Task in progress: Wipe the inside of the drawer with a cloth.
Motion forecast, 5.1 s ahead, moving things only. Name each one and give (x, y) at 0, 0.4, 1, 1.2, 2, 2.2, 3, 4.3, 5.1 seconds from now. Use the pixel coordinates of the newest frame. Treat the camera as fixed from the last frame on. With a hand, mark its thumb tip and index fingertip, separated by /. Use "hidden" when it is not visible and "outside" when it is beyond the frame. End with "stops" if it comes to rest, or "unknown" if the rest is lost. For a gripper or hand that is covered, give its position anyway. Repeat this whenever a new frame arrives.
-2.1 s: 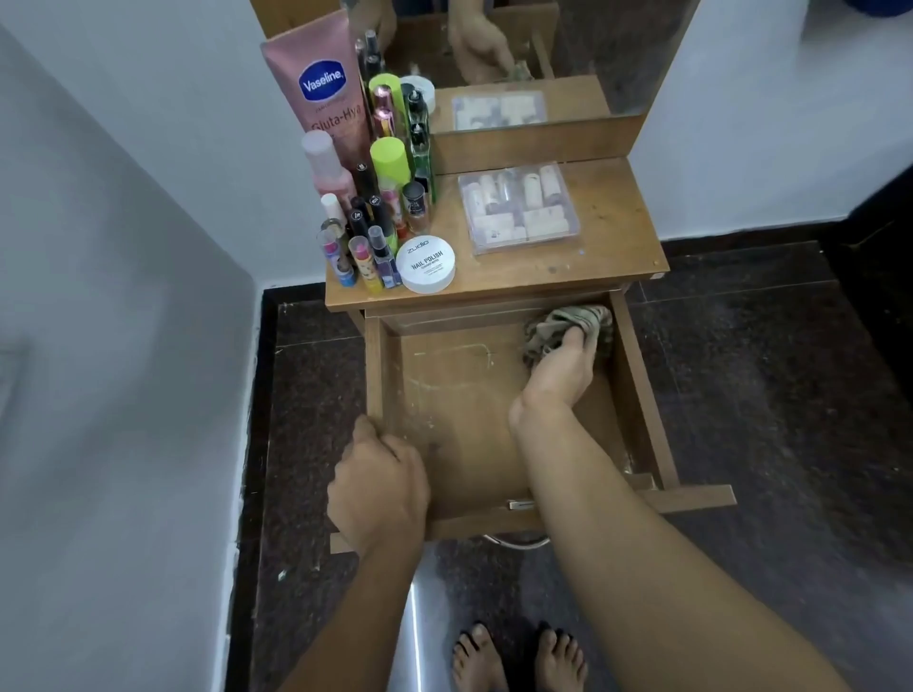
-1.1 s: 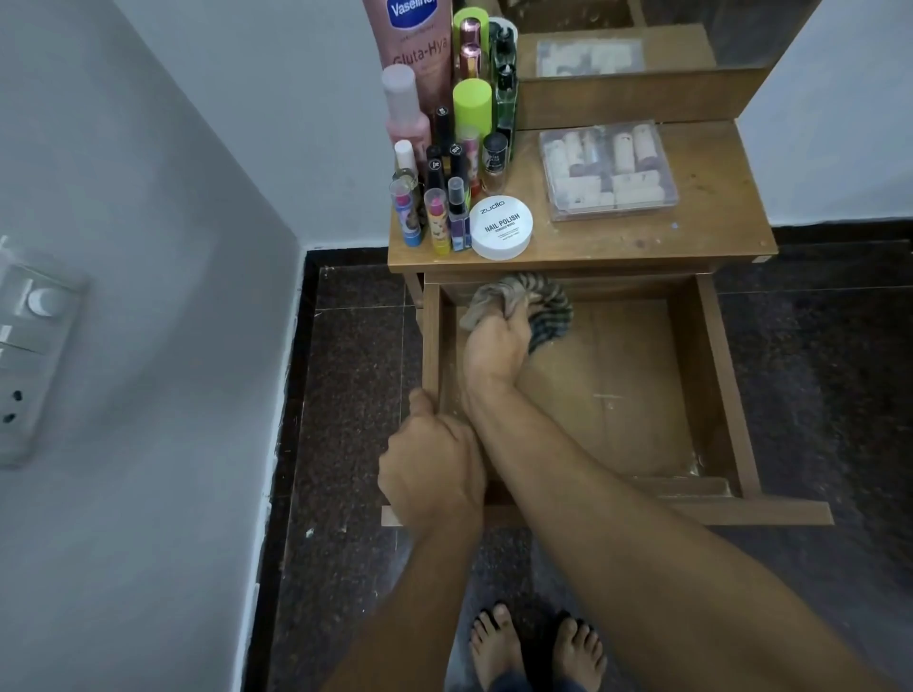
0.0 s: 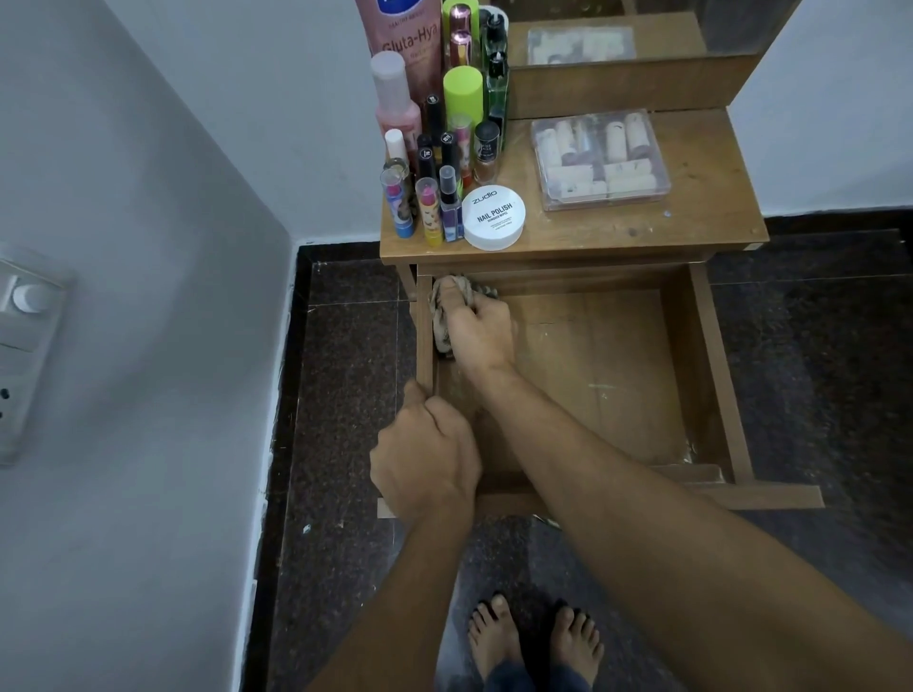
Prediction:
green striped cloth: (454, 307) (460, 326) (480, 422) (483, 437) (638, 433) (640, 400) (496, 388) (608, 332) (500, 391)
left hand: (422, 399)/(422, 377) (428, 394)/(424, 375) (438, 395)/(445, 408) (439, 394)/(442, 402) (445, 396)/(443, 407) (451, 396)/(436, 400) (451, 393)/(442, 405) (452, 399)/(436, 400) (445, 399)/(430, 389)
right hand: (443, 278)/(437, 312) (438, 343)/(436, 334) (494, 441)/(458, 447) (500, 444)/(451, 444) (670, 422)/(625, 447) (668, 384)/(626, 390) (515, 447)/(481, 415) (588, 372)/(592, 319) (506, 421)/(503, 405)

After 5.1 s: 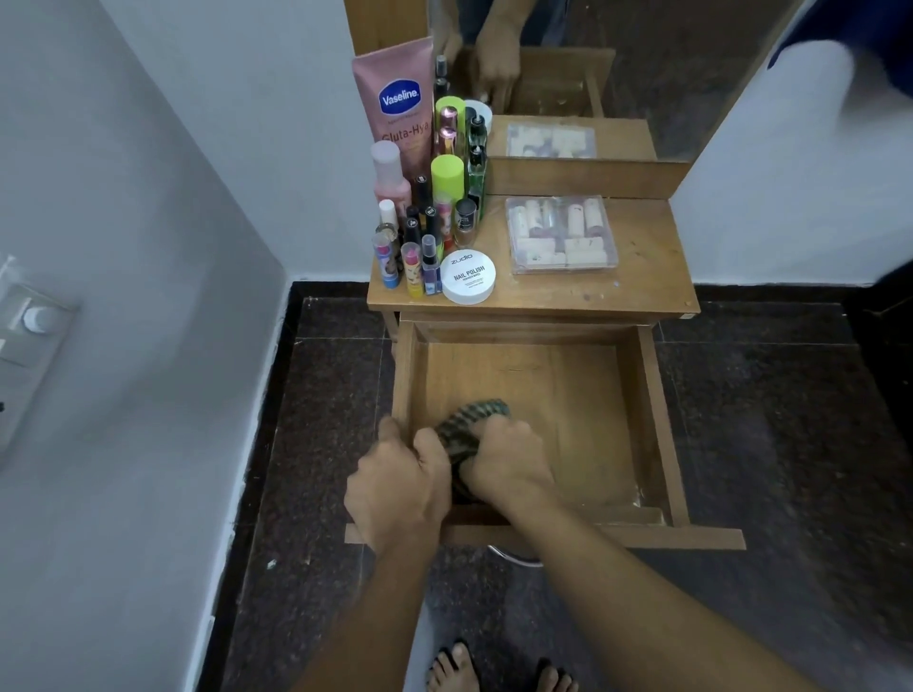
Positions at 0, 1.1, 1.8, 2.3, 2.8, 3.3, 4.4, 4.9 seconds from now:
green striped cloth: (468, 431) (417, 388) (574, 375) (491, 339) (427, 365) (442, 432) (604, 489) (564, 349)
right hand: (471, 458)/(470, 444) (413, 379)/(408, 398) (580, 386)/(590, 362) (499, 327)/(490, 325) (425, 366)/(422, 375) (440, 471)/(422, 479) (625, 488)/(613, 468) (593, 390)/(582, 365)

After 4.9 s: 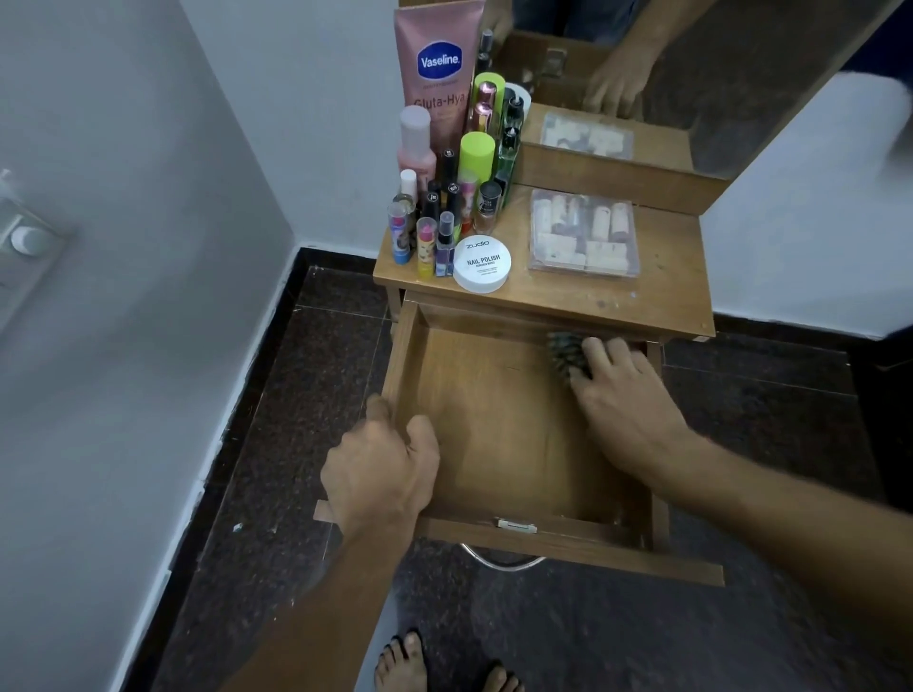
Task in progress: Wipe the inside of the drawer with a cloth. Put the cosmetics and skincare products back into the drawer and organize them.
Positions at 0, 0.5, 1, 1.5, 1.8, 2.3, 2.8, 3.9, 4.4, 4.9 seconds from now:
green striped cloth: (568, 354) (594, 362) (480, 345) (431, 356) (457, 459) (654, 329) (665, 215) (678, 239) stops
clear plastic box of white pieces: (583, 235) (583, 235) (583, 235) (583, 235) (583, 235) (583, 235) (583, 235) (577, 277) (583, 282) (586, 374)
left hand: (410, 424)/(393, 416) (410, 424)/(390, 415) (408, 423)/(387, 407) (407, 421)/(387, 404) (407, 422)/(389, 410) (411, 418)/(389, 402) (412, 417)/(383, 391) (424, 408)/(399, 374) (546, 284)/(540, 285) (546, 381)/(526, 359)
right hand: (592, 400)/(584, 373) (550, 381)/(570, 377) (456, 378)/(465, 358) (440, 399)/(417, 379) (500, 474)/(465, 472) (669, 361)/(641, 339) (663, 223)/(654, 222) (570, 290)/(571, 259) (625, 301)/(624, 306) (631, 405)/(637, 396)

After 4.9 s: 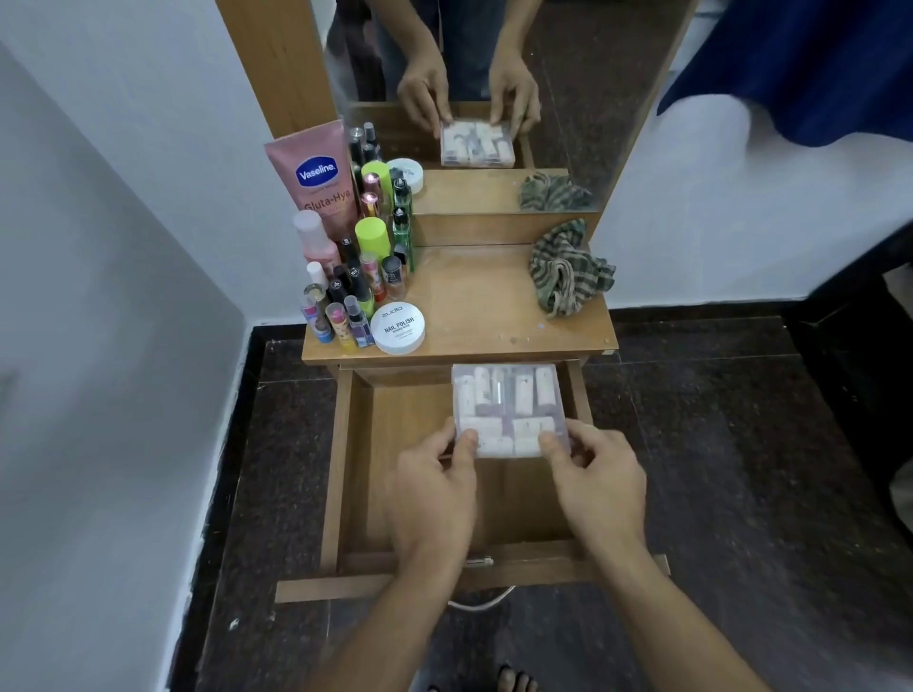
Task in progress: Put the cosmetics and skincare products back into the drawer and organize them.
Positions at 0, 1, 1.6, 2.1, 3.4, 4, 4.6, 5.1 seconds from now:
round white nail polish remover tub: (398, 327) (398, 327) (398, 327) (394, 323) (442, 399) (440, 403) stops
small purple spray bottle: (358, 324) (358, 324) (358, 324) (358, 324) (358, 324) (358, 324) (356, 330) (388, 501)
left hand: (468, 426)/(451, 408) (489, 444)/(479, 425) (483, 441)/(482, 443) (433, 442)/(422, 416) (425, 410)/(443, 413) (403, 412)/(411, 406) (384, 427)/(397, 418) (317, 467)/(342, 447)
right hand: (550, 430)/(557, 419) (528, 449)/(541, 437) (462, 370)/(465, 355) (379, 345)/(404, 296) (435, 415)/(459, 401) (375, 315)/(375, 289) (351, 306)/(359, 305) (388, 491)/(393, 494)

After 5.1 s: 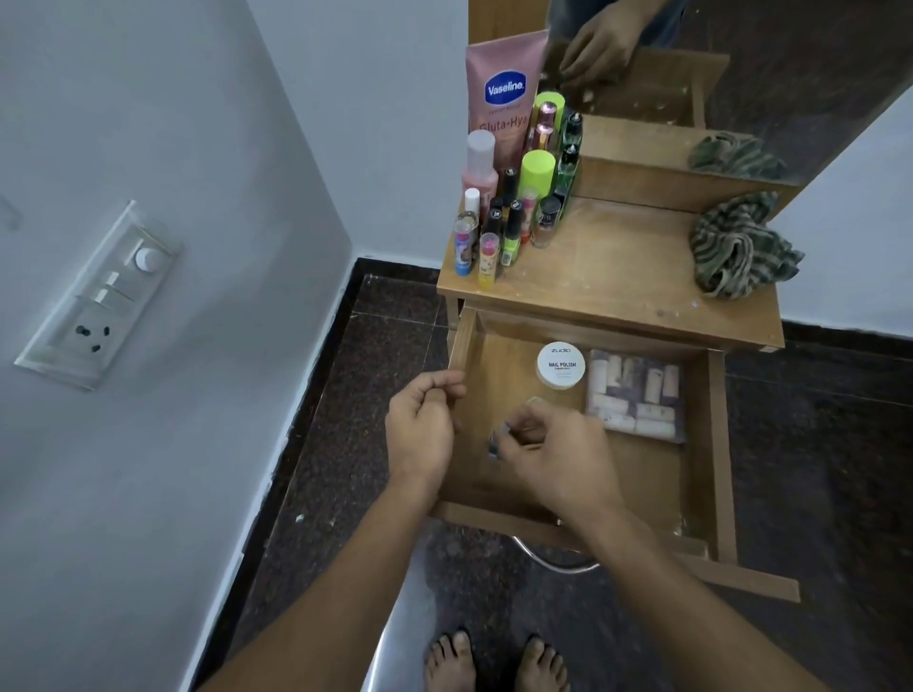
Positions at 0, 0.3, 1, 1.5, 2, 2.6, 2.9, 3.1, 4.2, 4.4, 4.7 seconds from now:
small purple spray bottle: (495, 444) (472, 442) (462, 454) stops
yellow and pink lip balm: (488, 258) (488, 258) (488, 258) (492, 258) (492, 457) (486, 465) stops
blue and pink lip balm: (464, 248) (464, 248) (464, 248) (464, 248) (464, 248) (464, 248) (464, 248) (463, 239) (470, 418) (462, 425) (456, 432)
right hand: (501, 434)/(507, 438) (469, 444)/(475, 446) (480, 289)/(491, 277) (487, 236)/(497, 236) (494, 460)/(502, 462) (469, 477)/(492, 466) (462, 261)/(476, 249) (455, 221)/(466, 205) (471, 422)/(475, 419) (466, 423)/(466, 420) (477, 338)/(487, 334)

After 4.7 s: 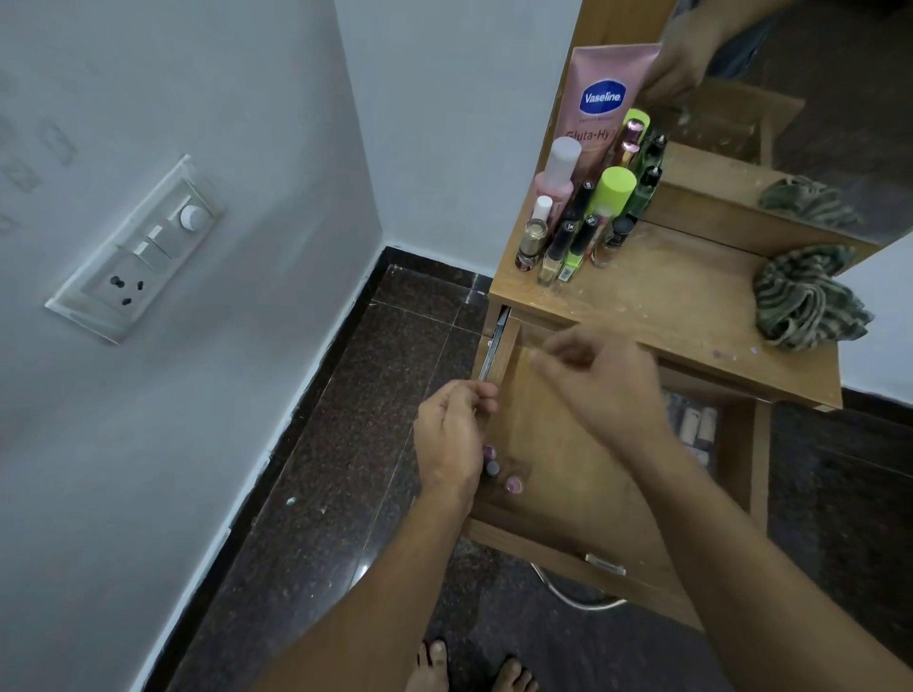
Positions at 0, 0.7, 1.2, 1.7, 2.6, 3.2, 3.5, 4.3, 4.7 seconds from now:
green nail polish with black cap: (578, 250) (589, 254) (565, 477) (534, 494) stops
beige nail polish with black cap: (556, 254) (556, 254) (556, 254) (556, 254) (557, 260) (592, 495) (575, 503) (570, 512) (570, 512)
right hand: (530, 352)/(540, 350) (613, 232)/(609, 218) (566, 469)/(579, 469) (534, 494)/(546, 495) (564, 230)/(574, 224) (600, 476)/(614, 493) (573, 488)/(586, 501) (626, 250)/(635, 235) (623, 227)/(628, 226)

